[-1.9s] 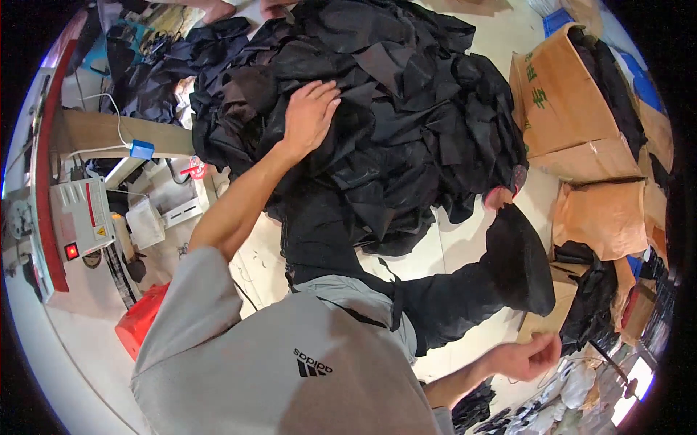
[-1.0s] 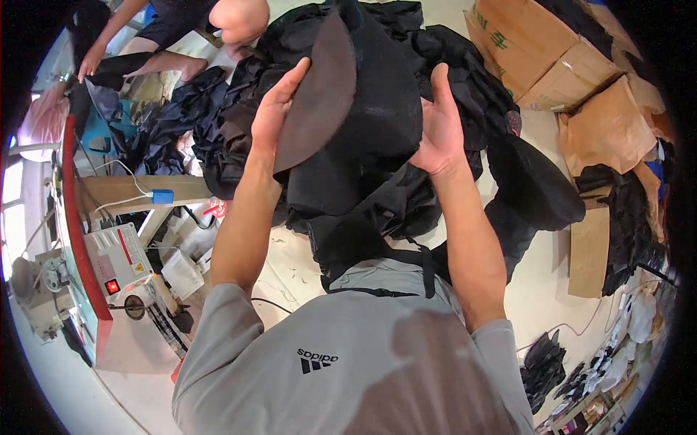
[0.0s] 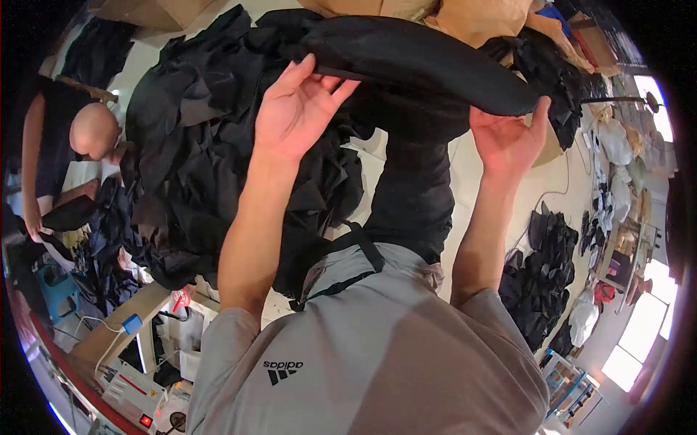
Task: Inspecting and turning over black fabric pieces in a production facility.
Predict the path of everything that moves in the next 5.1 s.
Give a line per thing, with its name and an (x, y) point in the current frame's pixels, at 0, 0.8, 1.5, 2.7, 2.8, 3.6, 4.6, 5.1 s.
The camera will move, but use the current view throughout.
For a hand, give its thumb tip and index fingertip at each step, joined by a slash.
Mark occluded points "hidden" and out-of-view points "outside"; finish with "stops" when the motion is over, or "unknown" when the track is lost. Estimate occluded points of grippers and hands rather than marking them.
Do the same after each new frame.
black fabric piece: (419, 60) (425, 105) (403, 104) hidden hidden hidden hidden hidden
black fabric piece: hidden hidden (226, 194) (368, 63) (389, 58) (424, 94) (417, 98) (417, 98)
black fabric piece: hidden hidden hidden hidden hidden hidden (222, 82) (273, 126)
left hand: (302, 65)/(316, 56) (355, 89)/(363, 91) (213, 179)/(206, 174) (257, 166)/(269, 113) (262, 150)/(280, 98) (358, 98)/(375, 76) (235, 91)/(234, 97) (305, 168)/(294, 177)
right hand: (522, 100)/(516, 88) (480, 108)/(472, 105) (465, 132)/(466, 127) (452, 66)/(421, 42) (477, 77)/(446, 47) (494, 108)/(488, 105) (351, 166)/(337, 160) (314, 124)/(291, 132)

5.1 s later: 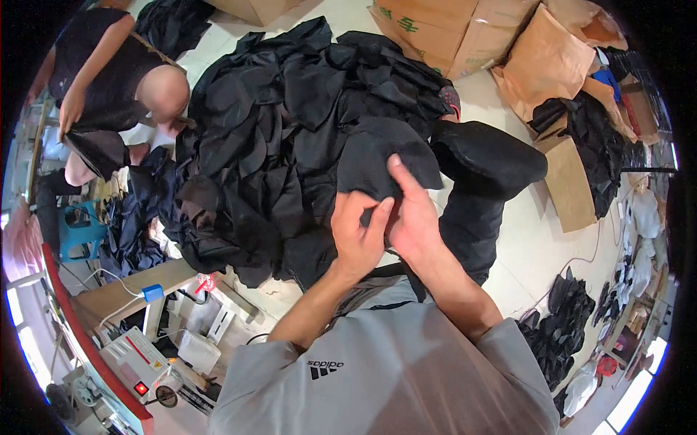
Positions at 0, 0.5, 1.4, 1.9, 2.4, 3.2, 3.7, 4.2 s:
black fabric piece: (383, 154) (383, 177) (523, 158) (492, 160) (491, 154) (491, 154) hidden hidden
black fabric piece: hidden hidden hidden hidden (322, 89) (377, 147) (510, 174) (501, 163)
left hand: (385, 196)/(374, 202) (317, 174)/(363, 171) (429, 122)/(451, 130) (433, 137)/(431, 148) (334, 102)/(320, 101) (330, 63)/(328, 34) (460, 206)/(471, 213) (456, 165)/(447, 151)
right hand: (401, 158)/(375, 159) (394, 181)/(378, 169) (576, 174)/(569, 157) (534, 161)/(529, 159) (532, 203)/(531, 196) (370, 262)/(364, 163) (564, 197)/(545, 173) (541, 179)/(537, 175)

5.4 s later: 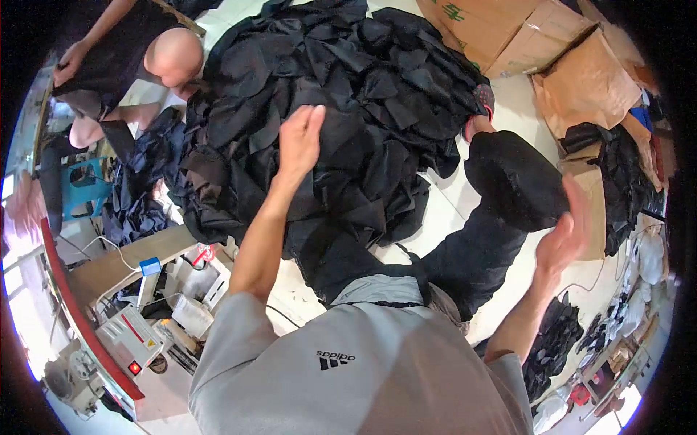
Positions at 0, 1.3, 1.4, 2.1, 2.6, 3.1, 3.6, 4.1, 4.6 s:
black fabric piece: (332, 136) (547, 214) (543, 212) (535, 232) (425, 205) (347, 176) (355, 190) (358, 189) (399, 174)
left hand: (321, 110)/(314, 124) (486, 222)/(494, 247) (492, 212)/(510, 239) (433, 152)/(468, 155) (301, 132)/(337, 119) (291, 145)/(304, 134) (318, 157)/(326, 129) (397, 232)/(431, 197) (330, 156)/(370, 146)
right hand: (570, 214)/(561, 183) (580, 209)/(577, 188) (580, 220)/(577, 196) (591, 244)/(581, 219) (514, 212)/(512, 189) (405, 184)/(412, 170) (398, 218)/(415, 199) (357, 203)/(358, 178) (457, 173)/(429, 144)

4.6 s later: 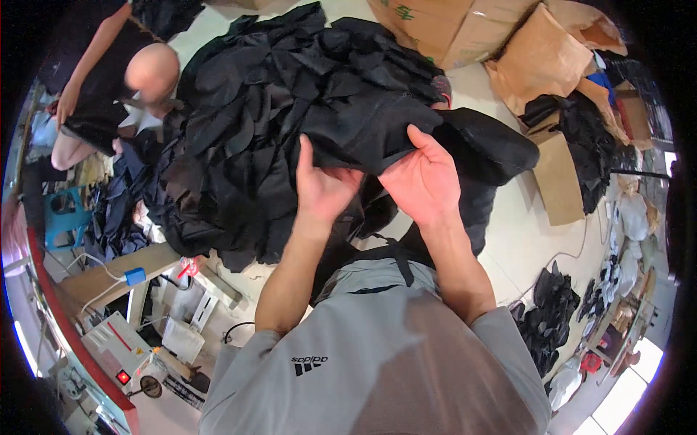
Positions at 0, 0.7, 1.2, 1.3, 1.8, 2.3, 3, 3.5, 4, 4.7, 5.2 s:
black fabric piece: (365, 130) (488, 111) (485, 145) (481, 144) (480, 140) (480, 140) (480, 140) (480, 140) (480, 140) (480, 140) hidden
black fabric piece: hidden hidden hidden hidden hidden (282, 141) (295, 161) (325, 145) (326, 148) (406, 106) (499, 150)
left hand: (302, 138)/(338, 128) (372, 91)/(391, 68) (423, 133)/(424, 131) (419, 129)/(421, 126) (329, 113)/(315, 103) (266, 129)/(259, 124) (234, 166)/(224, 153) (316, 169)/(330, 172) (287, 168)/(303, 171) (304, 107)/(334, 87) (426, 111)/(443, 117)
right hand: (416, 125)/(387, 106) (569, 147)/(565, 123) (541, 163)/(533, 157) (537, 163)/(529, 158) (532, 180)/(527, 174) (457, 152)/(457, 143) (358, 132)/(339, 123) (361, 105)/(315, 122) (335, 141)/(320, 139) (512, 111)/(479, 85) (563, 173)/(552, 154)

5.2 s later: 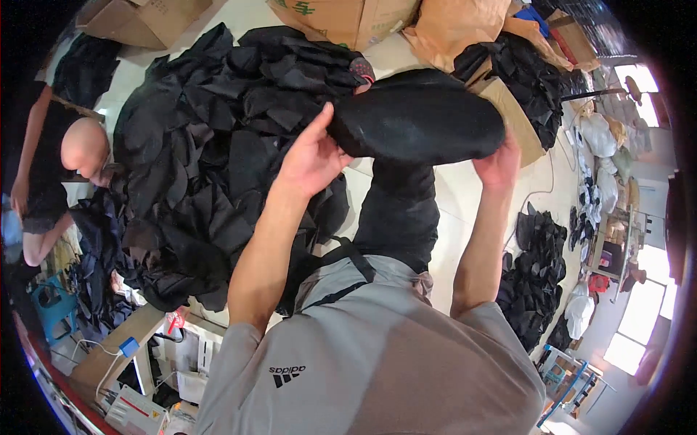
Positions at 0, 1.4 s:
black fabric piece: (417, 123) (396, 120)
left hand: (330, 108)/(350, 106) (155, 234)/(148, 208)
right hand: (503, 121)/(486, 105) (298, 140)/(285, 138)

